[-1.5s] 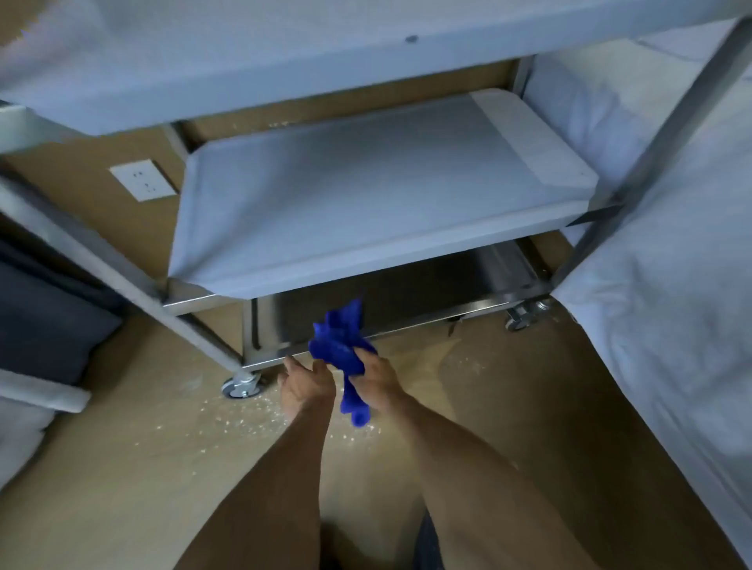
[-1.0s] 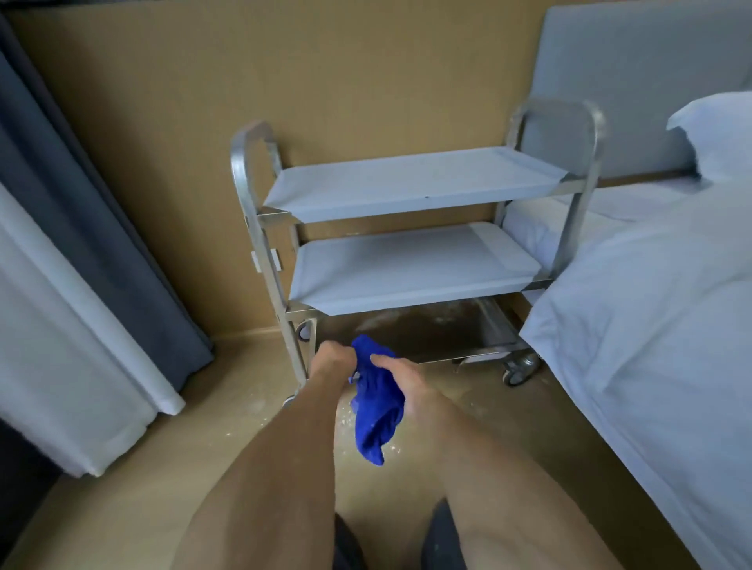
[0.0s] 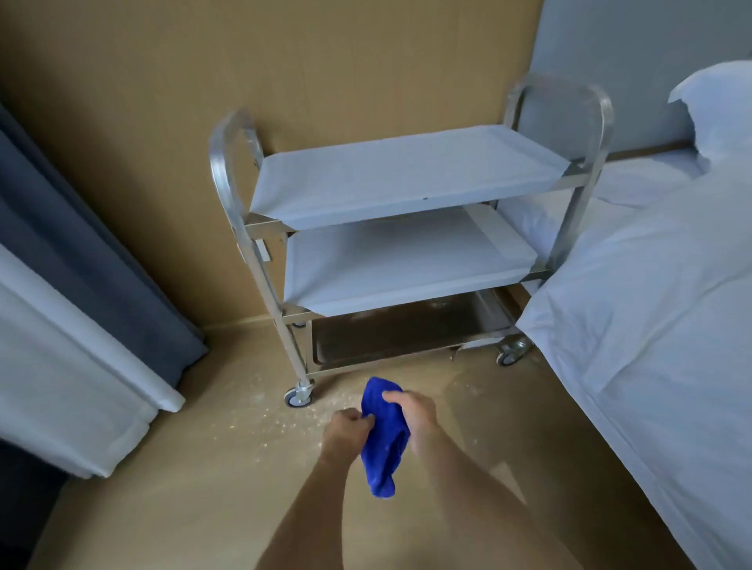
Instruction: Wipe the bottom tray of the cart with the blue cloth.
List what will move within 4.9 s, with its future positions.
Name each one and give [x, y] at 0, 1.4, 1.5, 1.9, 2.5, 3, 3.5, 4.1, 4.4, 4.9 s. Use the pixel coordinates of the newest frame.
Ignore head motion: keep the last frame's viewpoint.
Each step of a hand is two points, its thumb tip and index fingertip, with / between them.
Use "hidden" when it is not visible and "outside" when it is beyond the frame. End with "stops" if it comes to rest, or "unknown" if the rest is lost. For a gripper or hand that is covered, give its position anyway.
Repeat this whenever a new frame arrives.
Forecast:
blue cloth: [383, 436] [422, 340] [426, 331] [381, 182] [391, 253] [423, 271] stops
three-tier metal cart: [405, 249] [405, 249] [405, 249] [405, 249] [405, 249] [424, 234] [425, 246] [414, 271] [408, 281] [388, 301]

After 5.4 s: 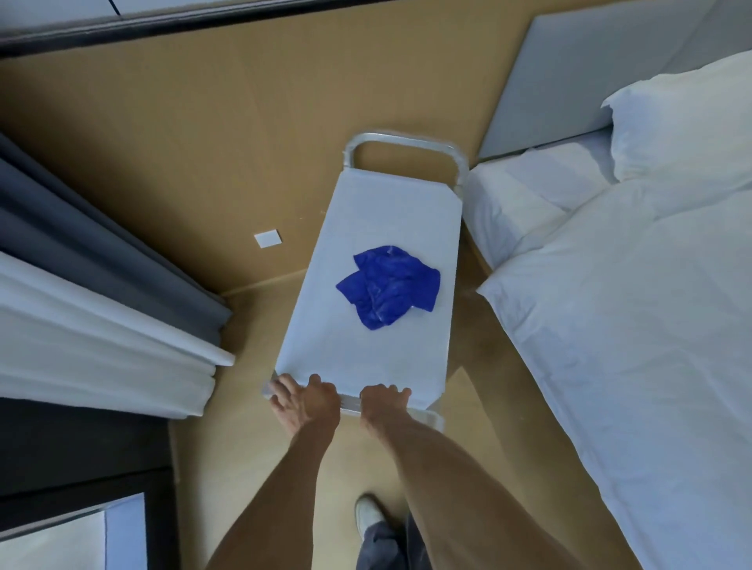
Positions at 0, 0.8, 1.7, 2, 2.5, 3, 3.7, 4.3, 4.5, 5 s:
blue cloth: [389, 286] [389, 286] [389, 286] [389, 286] [389, 286] [389, 286] [339, 164] [323, 187] [319, 231] [361, 364]
three-tier metal cart: [378, 294] [362, 328] [348, 329] [337, 302] [335, 275] [330, 259] [338, 255] stops
left hand: [318, 385]/[316, 391] [414, 419]/[414, 415] [365, 363]/[332, 327] [360, 314]/[322, 287] [353, 272]/[318, 250] [352, 251]/[320, 230] [321, 200]/[316, 201] [295, 213]/[299, 226] [308, 234]/[311, 247] [354, 350]/[355, 360]
right hand: [374, 413]/[369, 397] [446, 357]/[449, 345] [412, 353]/[419, 314] [400, 302]/[401, 264] [391, 259]/[386, 223] [389, 238]/[386, 205] [342, 170]/[362, 171] [328, 205]/[331, 209] [325, 248]/[321, 252] [369, 356]/[367, 355]

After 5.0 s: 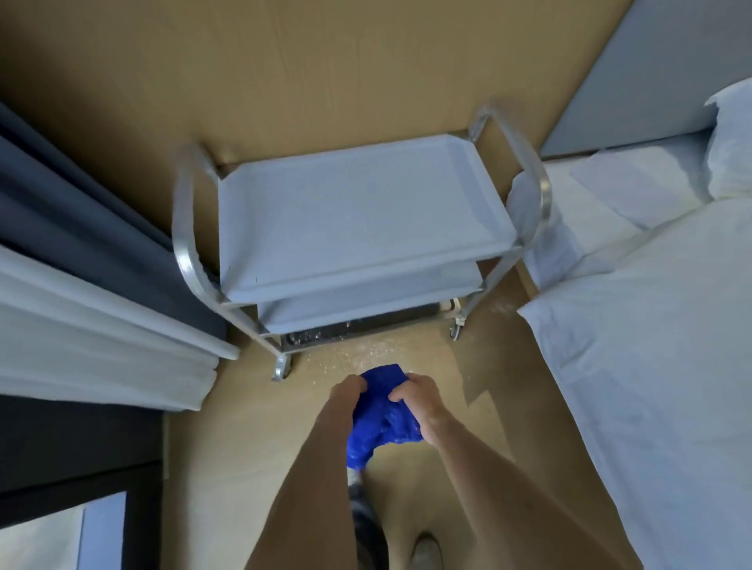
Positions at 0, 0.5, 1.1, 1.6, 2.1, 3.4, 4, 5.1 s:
blue cloth: [381, 414] [382, 396] [378, 345] [379, 362] [413, 302] [447, 298] [391, 305] [399, 301]
left hand: [372, 385]/[371, 396] [369, 432]/[370, 412] [374, 383]/[380, 386] [379, 366]/[381, 365] [412, 302]/[408, 303] [356, 337]/[342, 336] [334, 348]/[329, 341] [277, 341]/[274, 346]
right hand: [390, 399]/[388, 394] [390, 446]/[391, 416] [403, 386]/[397, 383] [402, 366]/[399, 367] [434, 299]/[439, 294] [435, 305]/[448, 298] [366, 323]/[381, 313] [358, 325]/[370, 315]

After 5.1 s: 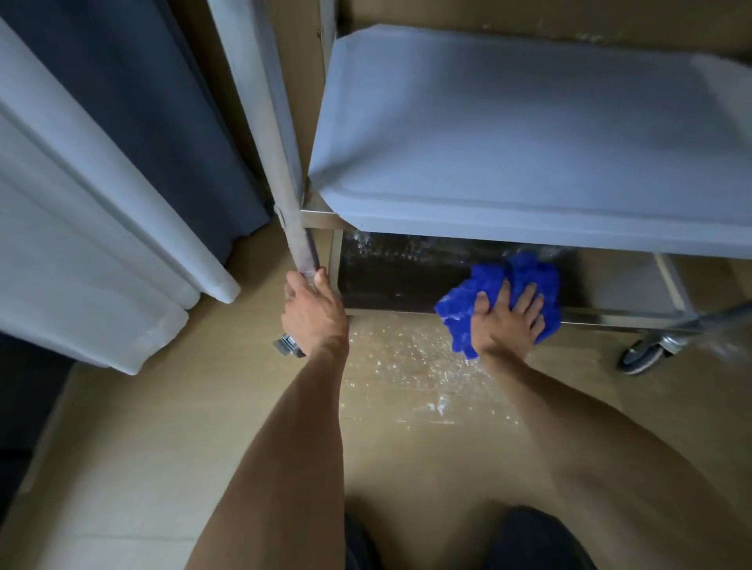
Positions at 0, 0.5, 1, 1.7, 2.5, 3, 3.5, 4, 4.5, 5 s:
blue cloth: [499, 300] [376, 282] [595, 314] [553, 296] [577, 281] [553, 287] [609, 283] [523, 284] [539, 285] [398, 268]
left hand: [316, 271]/[307, 283] [312, 266]/[300, 284] [323, 271]/[310, 281] [457, 305]/[445, 300] [459, 300]/[449, 295] [452, 307]/[444, 300] [453, 306]/[450, 297] [449, 314]/[444, 305] [340, 268]/[334, 278] [334, 271]/[325, 278]
right hand: [486, 294]/[507, 283] [331, 286]/[340, 251] [582, 303]/[608, 299] [535, 298]/[544, 285] [552, 254]/[563, 252] [535, 268]/[552, 257] [575, 254]/[592, 245] [494, 272]/[501, 256] [510, 269]/[526, 250] [362, 269]/[367, 249]

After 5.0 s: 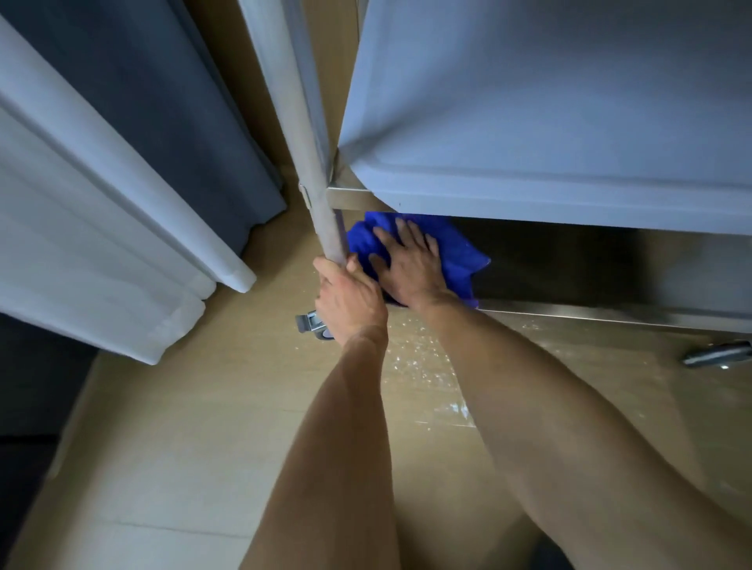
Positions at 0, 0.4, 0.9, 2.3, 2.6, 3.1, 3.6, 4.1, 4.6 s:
blue cloth: [417, 256] [505, 284] [414, 245] [468, 280] [622, 295] [442, 277] [607, 287] outside outside
left hand: [342, 260]/[333, 268] [354, 260]/[346, 273] [358, 259]/[343, 272] [364, 264]/[341, 271] [373, 266]/[354, 274] [374, 266]/[350, 271] [376, 267]/[352, 273] [453, 304]/[412, 299] [510, 343]/[476, 311]
right hand: [377, 258]/[384, 236] [482, 280]/[499, 263] [373, 234]/[382, 229] [435, 287]/[447, 272] [598, 291]/[619, 284] [405, 282]/[414, 261] [581, 291]/[594, 286] [728, 304]/[749, 303] outside

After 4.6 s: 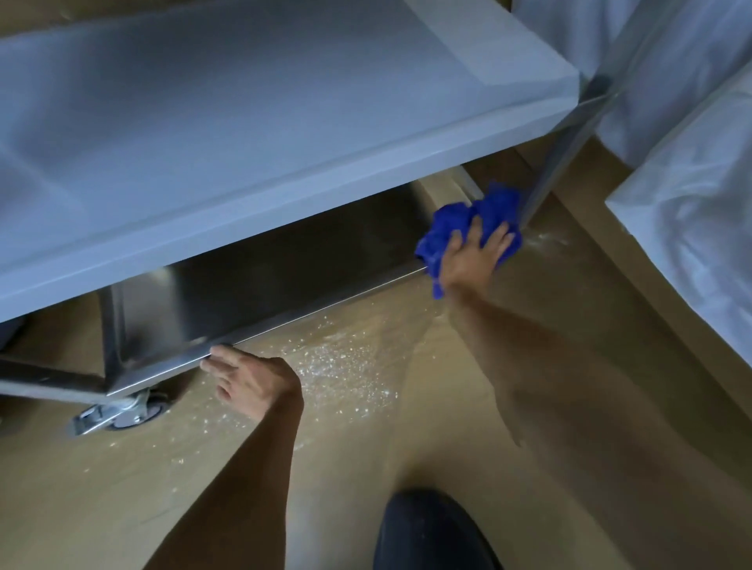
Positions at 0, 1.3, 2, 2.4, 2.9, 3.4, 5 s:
blue cloth: [470, 235] [200, 329] [454, 247] [313, 287] [201, 283] [175, 350] hidden
left hand: [260, 367]/[216, 353] [95, 400]/[69, 399] [252, 375]/[232, 352] [195, 409]/[170, 399] [142, 428]/[120, 410] [125, 417]/[119, 413] [277, 335]/[287, 350]
right hand: [457, 236]/[475, 224] [188, 384]/[177, 333] [429, 282]/[448, 237] [282, 315]/[300, 285] [158, 287]/[171, 282] [143, 395]/[153, 361] unknown

